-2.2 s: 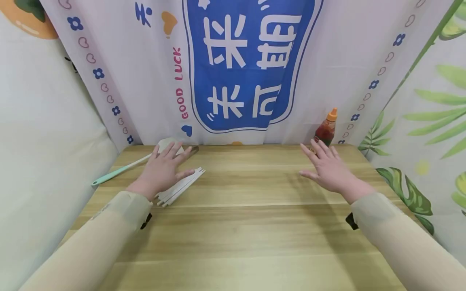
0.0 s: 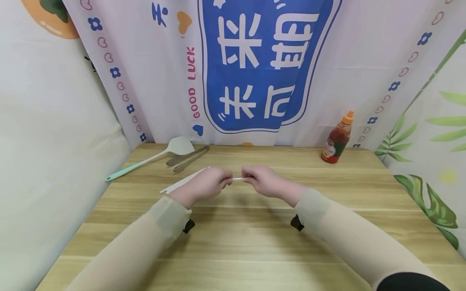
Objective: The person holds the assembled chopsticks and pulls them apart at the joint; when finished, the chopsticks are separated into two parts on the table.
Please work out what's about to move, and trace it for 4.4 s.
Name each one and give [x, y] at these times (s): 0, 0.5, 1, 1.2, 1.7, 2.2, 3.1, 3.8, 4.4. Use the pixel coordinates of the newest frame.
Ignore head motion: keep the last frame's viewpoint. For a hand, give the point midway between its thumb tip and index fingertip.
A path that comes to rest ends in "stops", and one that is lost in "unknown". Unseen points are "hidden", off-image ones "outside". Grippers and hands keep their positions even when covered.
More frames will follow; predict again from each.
white chopstick handle half: [230, 179] [246, 179] [216, 172] [229, 177] [244, 180] [243, 180] [236, 182] stops
white chopstick tip half: [245, 179] [260, 179] [283, 172] [290, 170] [275, 180] [276, 181] hidden [278, 183] [278, 183]
white chopstick handle half: hidden hidden hidden hidden hidden hidden hidden [202, 178] [218, 172]
white chopstick tip half: hidden hidden hidden hidden hidden hidden hidden [215, 177] [264, 164]
left hand: [224, 182] [238, 183] [207, 178] [219, 180] [233, 182] [233, 182] [179, 186] [201, 179] [214, 174]
right hand: [238, 180] [253, 182] unknown

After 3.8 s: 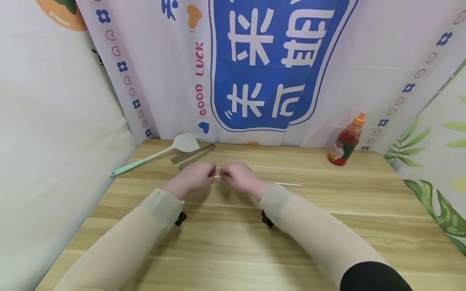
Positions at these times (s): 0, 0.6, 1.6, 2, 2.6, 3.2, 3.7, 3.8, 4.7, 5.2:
white chopstick handle half: [215, 177] [230, 171] [258, 174] [249, 175] stops
white chopstick tip half: [222, 175] [274, 164] [286, 176] [284, 176] [288, 177] stops
white chopstick handle half: hidden hidden hidden hidden hidden hidden hidden hidden [216, 174] [240, 173]
white chopstick tip half: hidden hidden hidden hidden hidden hidden hidden hidden [224, 171] [249, 172]
left hand: [207, 178] [220, 172] [242, 176] [237, 172] [185, 181] [185, 180] [184, 178] [184, 178] [207, 174] [233, 174]
right hand: [216, 178] [262, 166] [277, 177] [275, 174] [230, 175] [209, 188] [210, 188] [210, 187] [213, 173] [240, 173]

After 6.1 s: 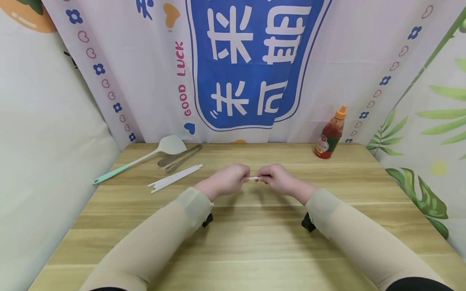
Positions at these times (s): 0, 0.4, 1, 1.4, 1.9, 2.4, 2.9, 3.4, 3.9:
white chopstick handle half: [248, 179] [223, 172] [239, 185] [234, 186] stops
white chopstick tip half: [258, 179] [295, 169] [271, 186] stops
white chopstick handle half: hidden hidden hidden hidden hidden hidden [196, 173] [231, 185] [243, 194]
white chopstick tip half: hidden hidden hidden hidden hidden hidden [212, 162] [247, 185] [254, 194]
left hand: [241, 180] [219, 178] [231, 188] [198, 175] [164, 183] [164, 183] [186, 178] [228, 186] [235, 197]
right hand: [250, 179] [285, 175] [265, 188] [266, 187] [267, 187] [267, 187] [267, 187] [247, 181] [247, 196]

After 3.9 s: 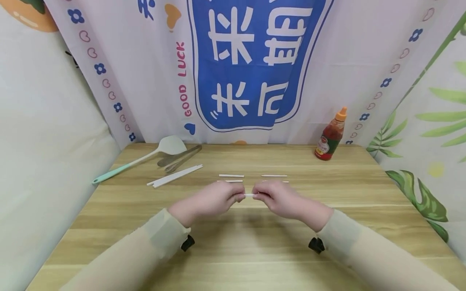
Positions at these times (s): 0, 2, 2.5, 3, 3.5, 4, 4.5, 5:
white chopstick handle half: [243, 195] [211, 177] [232, 192] [236, 194] [236, 195] [232, 194] stops
white chopstick tip half: [254, 195] [305, 168] [277, 198] stops
left hand: [235, 198] [205, 184] [222, 194] [226, 196] [227, 195] [199, 178] [166, 179] [177, 177]
right hand: [246, 197] [292, 176] [271, 197] stops

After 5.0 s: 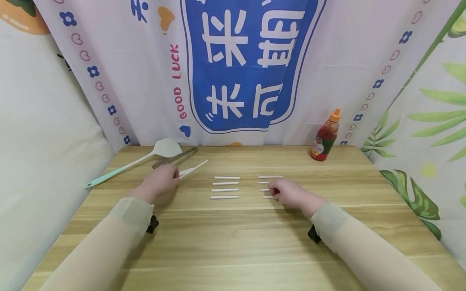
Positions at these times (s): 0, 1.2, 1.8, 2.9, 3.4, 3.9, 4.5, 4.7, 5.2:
white chopstick handle half: [182, 175] [236, 201] [242, 205] [211, 185] [226, 200] [232, 203] [232, 204] [225, 205] [225, 205]
white chopstick tip half: [199, 166] [246, 203] [249, 206] [281, 179] [272, 200] [270, 203] [268, 203] [268, 204] [272, 204]
left hand: [172, 179] [231, 202] [235, 208] [208, 192] [216, 201] [224, 204] [224, 203] [212, 188] [164, 177]
right hand: [268, 196] [239, 206] [245, 209] [275, 187] [270, 202] stops

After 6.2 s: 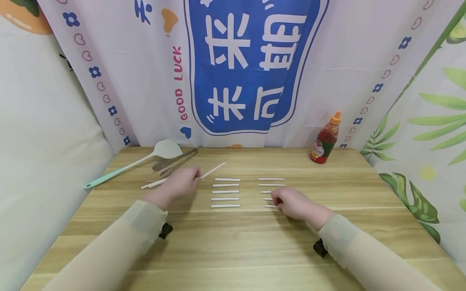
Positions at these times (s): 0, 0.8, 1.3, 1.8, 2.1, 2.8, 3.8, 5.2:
white chopstick handle half: [201, 178] [248, 200] [251, 201] [212, 177] [215, 174] [233, 173] [228, 173] [228, 173]
white chopstick tip half: [217, 167] [256, 200] [260, 201] [295, 177] [286, 171] [266, 172] stops
white assembled chopstick: hidden [169, 178] [169, 178] [169, 178] [169, 178] [169, 178] [178, 172] [220, 162]
left hand: [193, 179] [241, 203] [244, 205] [210, 183] [208, 174] [225, 172] [167, 179] [209, 169]
right hand: [271, 206] [249, 203] [251, 204] [283, 180] [281, 172] [262, 172] [267, 173] [258, 160]

